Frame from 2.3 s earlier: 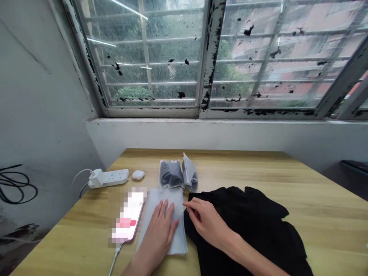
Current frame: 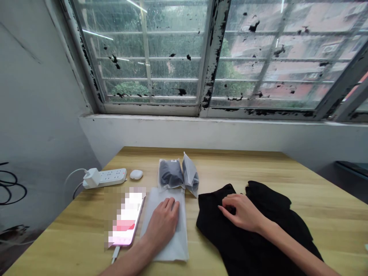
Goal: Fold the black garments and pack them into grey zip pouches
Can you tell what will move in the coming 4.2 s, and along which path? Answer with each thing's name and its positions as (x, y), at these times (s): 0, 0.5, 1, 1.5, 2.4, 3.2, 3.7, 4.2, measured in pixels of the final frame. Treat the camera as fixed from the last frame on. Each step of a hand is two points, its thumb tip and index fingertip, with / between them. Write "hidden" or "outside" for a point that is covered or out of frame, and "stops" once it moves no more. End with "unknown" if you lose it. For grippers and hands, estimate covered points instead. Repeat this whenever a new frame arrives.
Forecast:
frosted zip pouch with barcode label: (190, 175) (189, 170) (198, 168) (202, 180) (198, 208) (199, 209) (201, 212) (194, 212)
pile of black garments: (256, 234) (272, 242) stops
black garment: hidden hidden (198, 168) (201, 178) (193, 206) (194, 206) (195, 210) (189, 208)
left hand: (172, 212)/(179, 210) (174, 212)/(178, 215) (177, 212)/(176, 218) (167, 196)/(167, 196) (166, 191)/(166, 195) (178, 191)/(176, 197) (193, 196)/(192, 203) (167, 200)/(169, 202)
right hand: (218, 203)/(230, 216) (187, 182)/(192, 185) (210, 165)/(207, 170) (228, 176)/(222, 185) (218, 190)/(218, 193) (218, 193)/(217, 197) (214, 197)/(213, 202) (214, 198)/(214, 204)

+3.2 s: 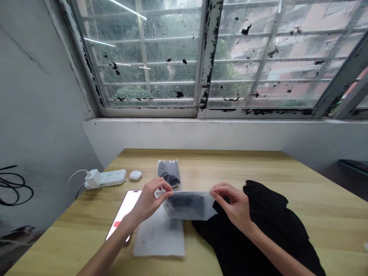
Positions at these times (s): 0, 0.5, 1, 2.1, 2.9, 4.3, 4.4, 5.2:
frosted zip pouch with barcode label: (189, 205) (191, 209) (185, 208) (182, 208) (182, 210) (187, 205) (190, 195) (178, 201)
black garment: (188, 204) (189, 208) (183, 206) (181, 206) (182, 207) (188, 201) (190, 195) (178, 201)
left hand: (172, 189)/(171, 196) (187, 195)/(186, 201) (163, 198)/(165, 200) (158, 198)/(160, 202) (149, 203)/(157, 203) (153, 195)/(156, 198) (152, 192)/(156, 197) (165, 199)/(162, 215)
right hand: (211, 191)/(210, 195) (207, 195)/(205, 200) (207, 196)/(207, 201) (197, 194)/(196, 199) (203, 196)/(198, 200) (194, 192)/(195, 197) (199, 185)/(199, 189) (191, 202)/(190, 205)

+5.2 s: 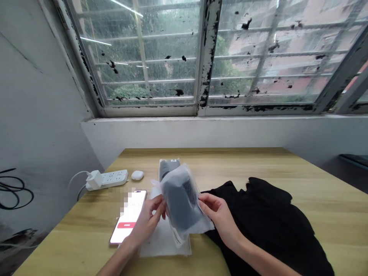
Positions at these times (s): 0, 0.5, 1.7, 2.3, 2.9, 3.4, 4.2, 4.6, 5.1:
frosted zip pouch with barcode label: (182, 201) (174, 193) (181, 222) (182, 227) (166, 233) (164, 224) (168, 225) stops
black garment: (183, 201) (221, 175) (218, 187) (218, 187) (218, 187) (218, 187) (218, 187) (214, 189) (222, 166)
left hand: (170, 199)/(167, 215) (158, 190)/(154, 208) (164, 191)/(158, 204) (158, 190)/(156, 195) (148, 198)/(153, 195) (154, 204)/(161, 205) (169, 217)/(172, 206) stops
right hand: (196, 201)/(195, 204) (231, 173)/(234, 179) (193, 205)/(189, 198) (193, 208)/(190, 206) (186, 219)/(179, 214) (186, 208)/(178, 213) (207, 192)/(195, 196) (217, 190)/(212, 191) (240, 157)/(243, 161)

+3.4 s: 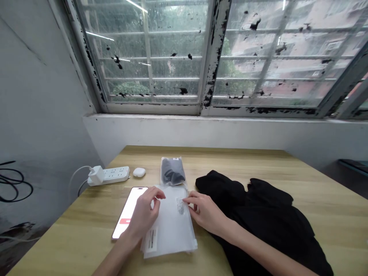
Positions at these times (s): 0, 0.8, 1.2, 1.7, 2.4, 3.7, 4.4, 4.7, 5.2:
frosted zip pouch with barcode label: (169, 220) (172, 222) (173, 227) stops
pile of black garments: (269, 230) (269, 230) (269, 230) (269, 230) (269, 230) (239, 205) (239, 205) (249, 202) (249, 202)
black garment: (221, 188) (221, 188) (217, 188) (229, 164) (230, 174) (237, 172) stops
left hand: (156, 201)/(164, 202) (171, 214)/(174, 203) (170, 214)/(173, 204) (170, 212)/(174, 204) (169, 212)/(173, 204) (169, 214)/(175, 203) (178, 220)/(174, 208) (179, 221)/(175, 207) (174, 215)/(173, 211)
right hand: (188, 206)/(180, 211) (210, 191)/(198, 194) (219, 189)/(214, 189) (245, 157)/(248, 161) (248, 168)/(244, 174) (245, 210)/(224, 203) (238, 189)/(231, 198) (203, 180)/(198, 180) (182, 182)/(181, 185)

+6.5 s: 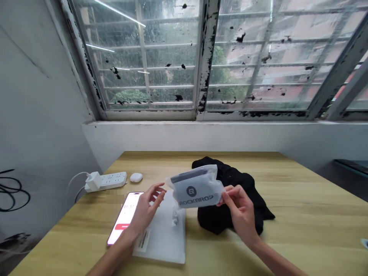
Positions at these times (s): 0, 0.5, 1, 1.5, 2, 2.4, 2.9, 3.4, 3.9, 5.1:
ROCKBROS frosted zip pouch: (194, 188) (192, 207) (194, 222) (189, 216) (188, 214) (187, 217) (189, 217) (190, 221) (188, 224) (183, 220)
black garment: (194, 186) (192, 205) (194, 220) (189, 213) (188, 212) (187, 215) (189, 216) (189, 219) (188, 222) (182, 218)
left hand: (164, 190)/(165, 186) (167, 189)/(164, 197) (169, 193)/(164, 199) (167, 193)/(162, 199) (165, 198)/(161, 202) (173, 201)/(170, 206) (179, 202)/(176, 205) (182, 209)/(182, 208) (164, 205)/(165, 210) (167, 202)/(167, 208)
right hand: (223, 191)/(226, 199) (219, 202)/(220, 210) (223, 224)/(206, 210) (210, 209)/(201, 206) (208, 202)/(201, 203) (205, 204)/(202, 207) (207, 204)/(203, 208) (208, 205)/(204, 210) (208, 209)/(205, 213) (183, 201)/(184, 210)

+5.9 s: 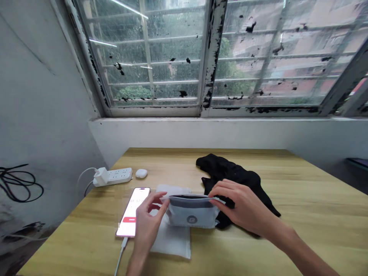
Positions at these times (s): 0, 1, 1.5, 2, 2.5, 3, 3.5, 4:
ROCKBROS frosted zip pouch: (192, 212) (192, 213) (197, 208) (187, 192) (219, 188) (188, 195) (173, 200) (172, 206)
black garment: (191, 209) (191, 203) (195, 196) (191, 189) (218, 175) (194, 189) (206, 178) (215, 183)
left hand: (168, 198)/(168, 195) (166, 203)/(167, 196) (161, 200)/(159, 195) (172, 196)/(173, 215) (161, 194)/(160, 213) (172, 193)/(170, 208) (154, 194)/(152, 207) (157, 194)/(153, 208)
right hand: (210, 197)/(209, 202) (196, 205)/(191, 204) (201, 191)/(199, 196) (192, 179)/(197, 182) (210, 170)/(221, 171) (197, 179)/(204, 178) (211, 162)/(219, 166) (221, 170)/(222, 172)

